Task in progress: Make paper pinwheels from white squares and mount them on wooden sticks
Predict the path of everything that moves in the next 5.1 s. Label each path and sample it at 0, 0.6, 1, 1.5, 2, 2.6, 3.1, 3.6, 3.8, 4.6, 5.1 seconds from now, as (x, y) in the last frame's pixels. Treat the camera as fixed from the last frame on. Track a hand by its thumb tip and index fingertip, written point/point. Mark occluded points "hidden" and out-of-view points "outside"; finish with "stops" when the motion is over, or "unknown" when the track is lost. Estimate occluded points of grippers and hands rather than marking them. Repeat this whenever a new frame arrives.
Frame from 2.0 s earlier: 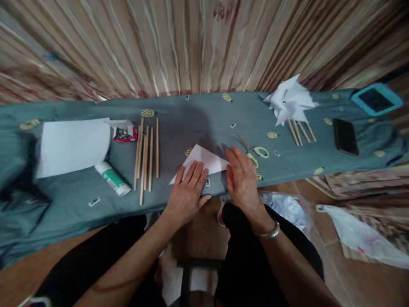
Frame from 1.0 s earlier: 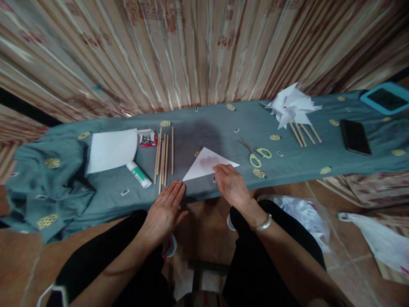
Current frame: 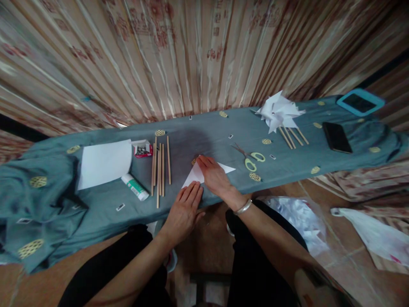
white paper square with diagonal creases: (199, 173) (205, 170) (204, 168) (210, 170) (197, 168) (183, 153) (172, 147) (158, 139) (168, 143) (177, 146) (178, 148)
green-handled scissors: (248, 157) (248, 157) (248, 157) (248, 157) (248, 157) (248, 158) (233, 159) (210, 189) stops
left hand: (201, 210)/(202, 189) (200, 199)/(200, 179) (191, 183)/(182, 165) (200, 183)/(198, 176) (187, 176)/(183, 178) (170, 164)/(167, 160) (158, 156)/(155, 153) (148, 155)/(145, 153) (155, 157)/(153, 154) (164, 158)/(160, 154) (163, 158)/(159, 153)
right hand: (203, 169)/(195, 160) (216, 171)/(217, 162) (223, 169)/(220, 168) (226, 166)/(224, 164) (221, 172)/(217, 169) (251, 163)/(253, 156) (235, 167)/(232, 158) (212, 200)/(201, 182) (209, 203)/(199, 186) stops

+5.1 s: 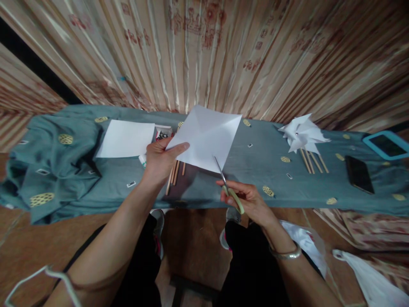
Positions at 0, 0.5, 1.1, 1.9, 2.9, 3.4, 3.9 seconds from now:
white paper square with diagonal creases: (206, 138) (206, 139) (209, 144) (215, 148) (217, 150) (208, 141) (218, 176)
green-handled scissors: (228, 187) (226, 186) (227, 187) (230, 187) (231, 186) (232, 191) (274, 165)
left hand: (190, 144)/(186, 139) (190, 146)/(186, 142) (194, 149)/(190, 145) (200, 155)/(196, 152) (202, 157)/(199, 154) (195, 150)/(190, 147) (208, 172)/(205, 169)
right hand: (222, 201)/(216, 184) (221, 201)/(216, 184) (221, 200)/(217, 185) (222, 201)/(224, 199) (222, 200)/(225, 198) (227, 204)/(220, 193) (252, 174)/(264, 156)

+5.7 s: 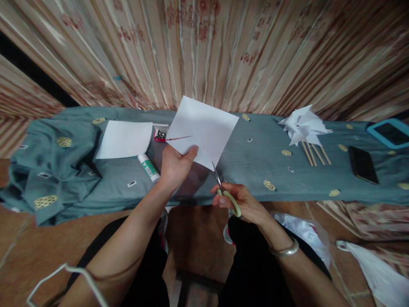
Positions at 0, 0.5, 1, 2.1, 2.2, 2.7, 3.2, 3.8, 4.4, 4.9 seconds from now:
white paper square with diagonal creases: (202, 131) (206, 137) (205, 136) (208, 137) (208, 137) (212, 139) (214, 141) (216, 143) stops
green-handled scissors: (222, 189) (222, 189) (222, 188) (223, 186) (223, 186) (224, 184) stops
left hand: (197, 147)/(195, 146) (202, 150)/(199, 145) (200, 151)/(199, 145) (202, 151)/(200, 144) (202, 152)/(200, 145) (206, 154)/(205, 151) (209, 156)/(206, 152) (212, 159)/(209, 156) (212, 162)/(210, 159) (212, 159)/(210, 155)
right hand: (215, 199)/(213, 196) (217, 198)/(213, 196) (215, 199)/(213, 195) (213, 200)/(214, 192) (213, 199)/(214, 192) (213, 199)/(214, 189) (213, 199)/(214, 189) (214, 197)/(216, 189) stops

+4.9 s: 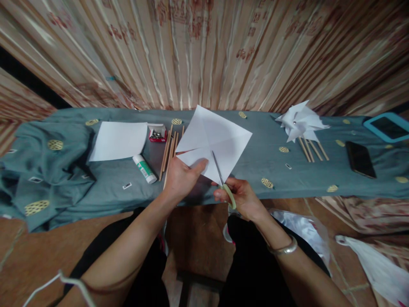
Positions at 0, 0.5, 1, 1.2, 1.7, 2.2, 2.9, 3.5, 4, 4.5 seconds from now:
white paper square with diagonal creases: (213, 144) (212, 144) (209, 149) (223, 166) (242, 140) (206, 133) (201, 128) (204, 129) (200, 127) (199, 131)
green-handled scissors: (223, 182) (223, 183) (267, 160) (266, 157) (281, 154) (243, 166) (222, 184) (223, 184) (220, 186) (219, 185)
left hand: (208, 159)/(206, 154) (207, 159)/(207, 156) (202, 161)/(199, 153) (210, 173)/(209, 166) (193, 143)/(203, 146) (211, 151)/(202, 138) (204, 147)/(193, 128) (207, 148)/(198, 132) (201, 141)/(191, 129) (195, 140)/(189, 128)
right hand: (212, 197)/(214, 190) (211, 196)/(210, 188) (257, 162)/(249, 163) (254, 160)/(248, 159) (261, 151)/(268, 151) (233, 165)/(227, 167) (218, 192)/(208, 189) (217, 192)/(209, 189) (211, 195)/(207, 192) (209, 193)/(207, 189)

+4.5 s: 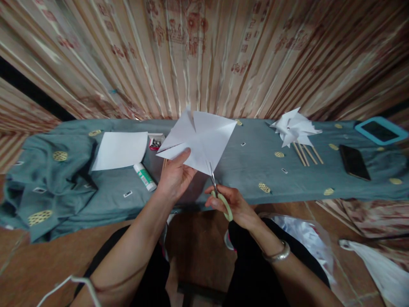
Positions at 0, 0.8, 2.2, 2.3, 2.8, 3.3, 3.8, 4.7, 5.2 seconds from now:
white paper square with diagonal creases: (197, 141) (201, 145) (203, 145) (203, 147) (203, 147) (205, 150) (208, 150) stops
left hand: (192, 150)/(187, 138) (194, 152)/(190, 141) (197, 154)/(193, 142) (198, 154)/(193, 142) (197, 155)/(192, 142) (199, 158)/(192, 142) (202, 159)/(198, 147) stops

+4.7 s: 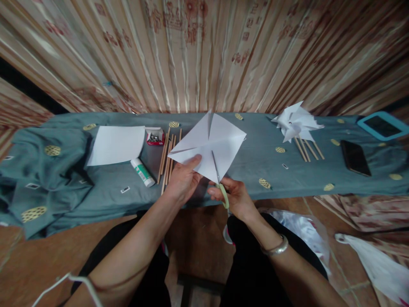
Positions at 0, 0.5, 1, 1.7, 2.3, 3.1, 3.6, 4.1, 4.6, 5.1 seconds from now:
white paper square with diagonal creases: (208, 146) (209, 146) (209, 145) (210, 145) (210, 144) (193, 148) (211, 167) (223, 151) (191, 139) (193, 137)
green-handled scissors: (219, 182) (219, 182) (220, 182) (221, 182) (220, 182) (225, 186) (253, 162) (255, 154) (230, 177) (224, 187)
left hand: (203, 155)/(199, 143) (203, 155)/(199, 141) (204, 156)/(200, 143) (204, 157)/(200, 144) (203, 157)/(199, 143) (186, 144)/(188, 139) (203, 161)/(201, 159) (206, 154)/(213, 153) (200, 154)/(185, 137) (201, 154)/(186, 135)
right hand: (207, 191)/(208, 187) (207, 192)/(208, 188) (208, 191)/(209, 189) (209, 191)/(210, 190) (209, 191)/(210, 189) (218, 198)/(217, 194) (237, 174)/(241, 161) (235, 160)/(242, 153) (218, 181)/(217, 179) (214, 199)/(213, 194)

